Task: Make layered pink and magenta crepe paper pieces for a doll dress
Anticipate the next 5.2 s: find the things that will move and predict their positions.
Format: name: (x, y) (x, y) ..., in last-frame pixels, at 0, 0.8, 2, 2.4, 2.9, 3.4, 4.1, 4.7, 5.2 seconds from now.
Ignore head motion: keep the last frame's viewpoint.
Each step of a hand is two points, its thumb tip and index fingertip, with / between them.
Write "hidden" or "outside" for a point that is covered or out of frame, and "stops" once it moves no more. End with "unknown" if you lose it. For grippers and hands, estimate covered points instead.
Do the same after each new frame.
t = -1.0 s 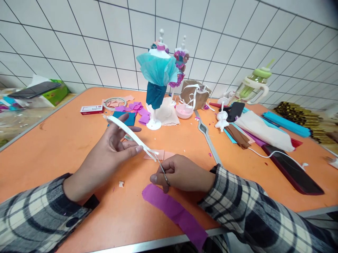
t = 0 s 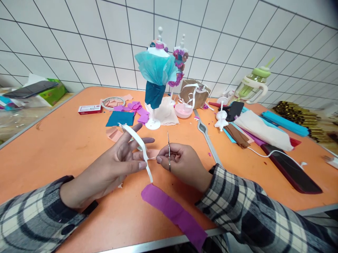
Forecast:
white double-sided tape roll: (135, 138) (126, 132) (128, 135) (127, 134) (127, 134) (128, 135) stops
small metal scissors: (169, 152) (162, 174) (159, 180) (159, 180) (159, 180) (158, 179) stops
left hand: (150, 158)/(141, 123) (148, 151)/(133, 114) (155, 162)/(137, 117) (154, 163)/(137, 115) (154, 163)/(136, 114) (156, 167)/(134, 113) (155, 164)/(136, 114) stops
right hand: (155, 161)/(157, 161) (144, 203)/(158, 198) (138, 199)/(158, 193) (139, 199)/(161, 192) (139, 198)/(160, 191) (136, 199)/(159, 190) (138, 196)/(158, 190) (136, 199)/(158, 189) (136, 196)/(159, 188)

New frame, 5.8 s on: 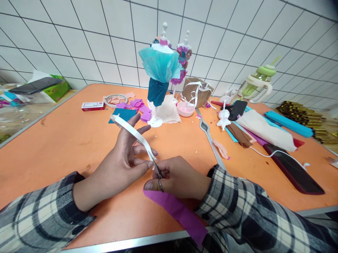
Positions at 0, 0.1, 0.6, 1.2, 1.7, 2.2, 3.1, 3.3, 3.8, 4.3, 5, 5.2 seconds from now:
white double-sided tape roll: (133, 132) (133, 132) (134, 132) (133, 133) (131, 133) (136, 136) (137, 137) (137, 137) (138, 138) (136, 136) (130, 133) (117, 125)
small metal scissors: (158, 174) (159, 173) (159, 174) (160, 175) (160, 176) (161, 176) (160, 176) (160, 175) (160, 176) (160, 175) (165, 177) (168, 160)
magenta crepe paper strip: (178, 210) (178, 210) (178, 210) (178, 210) (178, 210) (178, 210) (178, 210) (178, 210) (178, 210) (178, 210) (177, 209) (176, 185)
left hand: (157, 160)/(140, 112) (157, 160)/(140, 112) (157, 161)/(139, 112) (155, 160)/(137, 111) (154, 161)/(131, 109) (157, 168)/(138, 115) (159, 169)/(138, 115) (160, 170)/(139, 114) (159, 169)/(138, 115) (160, 167)/(133, 113) (153, 155)/(120, 105) (146, 145)/(102, 97)
right hand: (140, 192)/(158, 185) (140, 192)/(158, 186) (139, 191)/(157, 185) (139, 191)/(157, 187) (140, 193)/(157, 190) (139, 193)/(155, 189) (138, 192)/(152, 189) (139, 193)/(151, 189) (137, 194)/(149, 189) (138, 191)/(155, 186) (161, 201)/(154, 172) (165, 173)/(164, 157)

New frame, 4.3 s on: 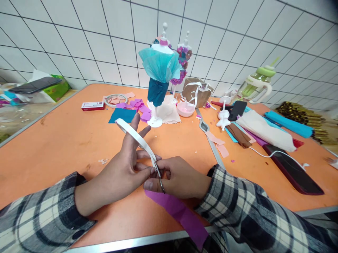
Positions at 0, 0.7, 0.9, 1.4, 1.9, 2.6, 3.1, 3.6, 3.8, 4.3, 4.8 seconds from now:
white double-sided tape roll: (136, 136) (130, 133) (116, 125) (124, 130) (138, 140) (140, 138) (129, 133) (134, 137) stops
small metal scissors: (160, 175) (164, 177) (168, 160) (194, 123) (168, 154) (164, 157) (167, 172) (163, 176) (162, 176) stops
magenta crepe paper strip: (178, 212) (176, 209) (176, 185) (181, 140) stops
left hand: (159, 167)/(133, 113) (153, 155)/(120, 105) (145, 145)/(101, 97) (149, 151)/(114, 103) (157, 166)/(135, 114) (158, 161)/(141, 117) (155, 155)/(126, 108) (157, 165)/(131, 113) (157, 164)/(131, 114) (158, 163)/(126, 112) (158, 165)/(126, 113)
right hand: (137, 191)/(154, 186) (160, 201)/(154, 172) (164, 173)/(163, 158) (185, 125)/(189, 123) (154, 162)/(159, 153) (159, 162)/(161, 160) (153, 200)/(169, 192) (149, 196)/(166, 188) (147, 195)/(164, 186) (147, 190)/(165, 182) (145, 193)/(163, 183)

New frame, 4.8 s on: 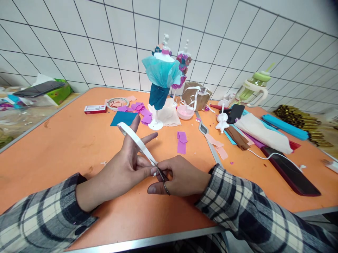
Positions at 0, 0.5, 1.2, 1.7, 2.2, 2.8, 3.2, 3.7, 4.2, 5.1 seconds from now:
left hand: (160, 166)/(129, 116) (161, 168)/(134, 117) (162, 170)/(133, 118) (161, 171)/(134, 119) (161, 172)/(136, 120) (158, 161)/(138, 119) (157, 150)/(143, 123) (154, 151)/(141, 123) (155, 152)/(141, 120) (160, 166)/(144, 119)
right hand: (147, 194)/(165, 184) (146, 196)/(165, 184) (144, 199)/(164, 186) (144, 197)/(161, 186) (145, 196)/(161, 187) (143, 192)/(157, 185) (145, 187)/(162, 184) (145, 189)/(164, 185) (146, 189)/(167, 186) (145, 198)/(167, 188)

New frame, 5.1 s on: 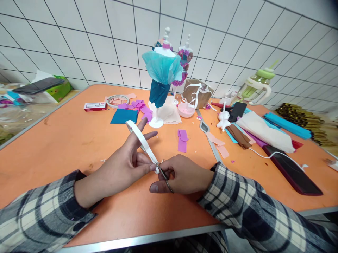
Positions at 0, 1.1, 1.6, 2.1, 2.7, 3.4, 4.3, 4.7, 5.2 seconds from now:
left hand: (160, 164)/(144, 117) (156, 155)/(145, 119) (157, 158)/(144, 120) (158, 157)/(146, 120) (159, 161)/(146, 121) (157, 160)/(143, 119) (159, 161)/(145, 118) (159, 165)/(144, 118) (160, 164)/(143, 117)
right hand: (145, 197)/(168, 186) (145, 189)/(166, 182) (145, 189)/(165, 183) (147, 184)/(166, 178) (148, 185)/(167, 179) (151, 181)/(168, 176) (149, 179)/(165, 178) (149, 192)/(171, 181) (145, 190)/(165, 184)

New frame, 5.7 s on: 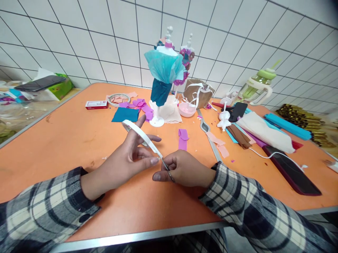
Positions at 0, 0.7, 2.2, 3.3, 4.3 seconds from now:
left hand: (159, 156)/(144, 115) (156, 146)/(143, 117) (157, 153)/(143, 114) (158, 159)/(147, 116) (157, 154)/(145, 114)
right hand: (148, 186)/(172, 177) (144, 186)/(165, 182) (145, 190)/(166, 187) (146, 193)/(161, 185) (145, 186)/(166, 182)

